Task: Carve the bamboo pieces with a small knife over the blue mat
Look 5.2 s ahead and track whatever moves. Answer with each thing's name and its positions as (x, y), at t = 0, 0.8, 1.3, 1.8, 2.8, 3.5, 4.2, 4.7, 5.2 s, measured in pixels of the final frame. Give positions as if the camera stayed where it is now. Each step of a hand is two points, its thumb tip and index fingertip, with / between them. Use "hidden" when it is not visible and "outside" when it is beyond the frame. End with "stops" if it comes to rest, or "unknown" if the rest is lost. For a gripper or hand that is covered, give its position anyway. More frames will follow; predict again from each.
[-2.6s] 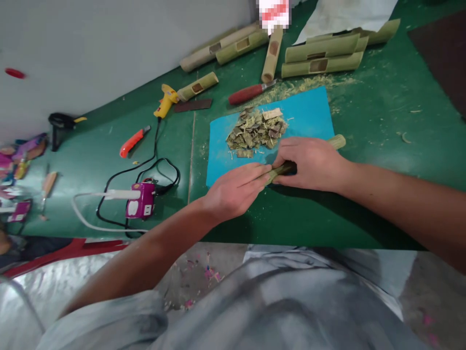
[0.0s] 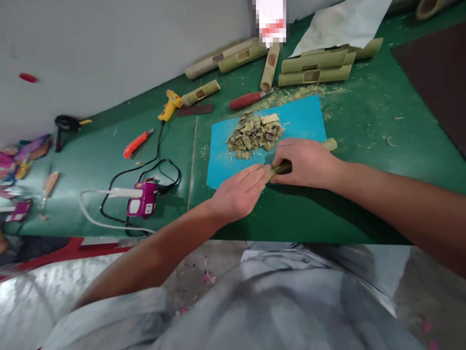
left hand: (238, 191)/(253, 177) (238, 184)/(240, 180) (236, 191)/(243, 180) (243, 190)/(249, 175) (247, 189)/(249, 174) (244, 190)/(250, 176) stops

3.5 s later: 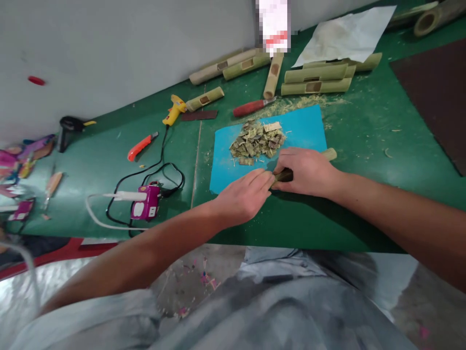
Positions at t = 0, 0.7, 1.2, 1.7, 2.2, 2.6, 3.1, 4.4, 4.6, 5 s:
left hand: (244, 196)/(251, 183) (241, 197)/(249, 185) (245, 196)/(252, 185) (243, 196)/(252, 184) (245, 196)/(255, 185) (242, 183)/(242, 189) (242, 182)/(237, 184) (240, 184)/(235, 187) (244, 181)/(239, 184) (244, 182)/(237, 185)

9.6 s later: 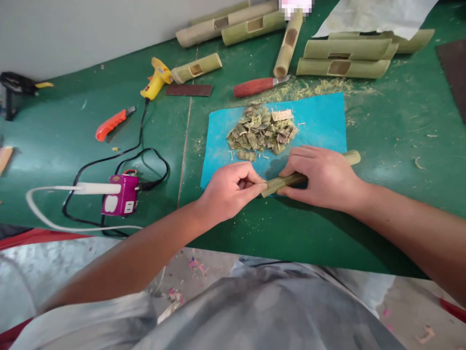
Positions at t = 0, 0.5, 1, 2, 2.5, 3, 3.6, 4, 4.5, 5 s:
green bamboo tube: (306, 175) (306, 173) (307, 173) (312, 170) (314, 171) (321, 168) (316, 157) (324, 155) (328, 159) (325, 161)
left hand: (243, 186)/(238, 192) (242, 185)/(238, 191) (239, 181)/(234, 184) (239, 152)/(233, 138) (233, 152)/(229, 153) (263, 98)/(260, 102) (213, 151)/(209, 152) (186, 161)/(187, 159) (155, 158)/(153, 156) (234, 164)/(231, 159)
right hand: (261, 187)/(267, 180) (261, 187)/(268, 179) (262, 184)/(269, 178) (280, 179)/(283, 172) (282, 182)/(285, 176) (283, 178)/(283, 174) (282, 173)/(283, 168) (300, 173)/(306, 158) (314, 175)/(315, 164) (264, 177)/(263, 161)

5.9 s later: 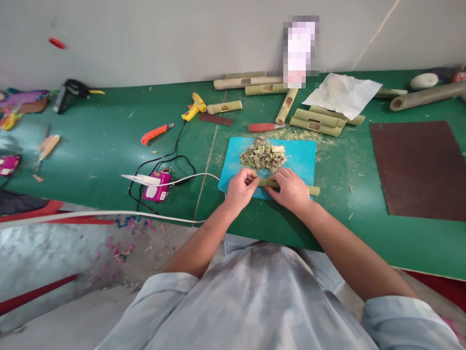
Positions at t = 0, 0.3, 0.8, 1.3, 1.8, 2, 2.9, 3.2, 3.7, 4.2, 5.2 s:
left hand: (239, 180)/(237, 180) (239, 178)/(237, 180) (240, 179)/(237, 182) (239, 179)/(237, 182) (239, 176)/(237, 179) (238, 172)/(236, 174) (237, 180)/(237, 179) (237, 181)/(236, 179) (238, 179)/(237, 179) (240, 179)/(237, 180) (247, 94)/(252, 103)

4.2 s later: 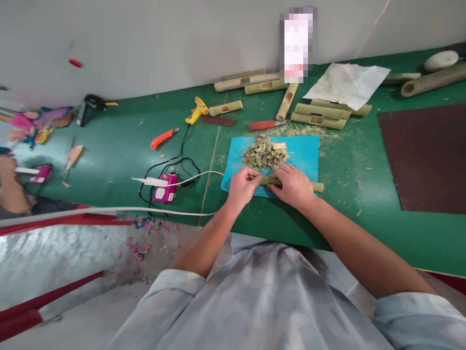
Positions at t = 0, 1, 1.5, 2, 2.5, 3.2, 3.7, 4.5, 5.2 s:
left hand: (242, 177)/(239, 178) (242, 90)/(247, 98) (243, 91)/(238, 102) (240, 182)/(240, 180) (238, 183)/(238, 183) (235, 179)/(237, 179) (238, 180)/(240, 180) (238, 183)/(241, 182) (238, 185)/(240, 184)

